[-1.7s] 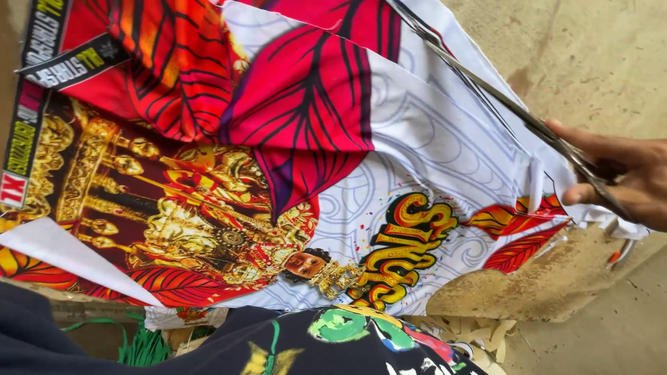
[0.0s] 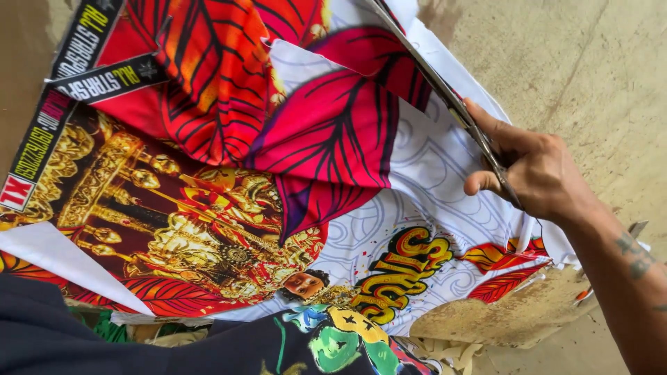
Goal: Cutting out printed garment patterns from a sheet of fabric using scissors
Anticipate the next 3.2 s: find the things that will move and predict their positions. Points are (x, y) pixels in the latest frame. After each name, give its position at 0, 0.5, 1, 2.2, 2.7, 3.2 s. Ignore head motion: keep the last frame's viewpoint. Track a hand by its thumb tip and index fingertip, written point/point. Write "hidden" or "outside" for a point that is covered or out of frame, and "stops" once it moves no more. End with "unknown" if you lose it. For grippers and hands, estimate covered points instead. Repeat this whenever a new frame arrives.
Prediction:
large metal scissors: (454, 106) (451, 101) (434, 58) outside (440, 75) (559, 36)
right hand: (466, 187)/(472, 107) (461, 181)/(466, 106) (441, 142)/(451, 56) (426, 57)/outside (457, 142)/(443, 51) (511, 72)/outside

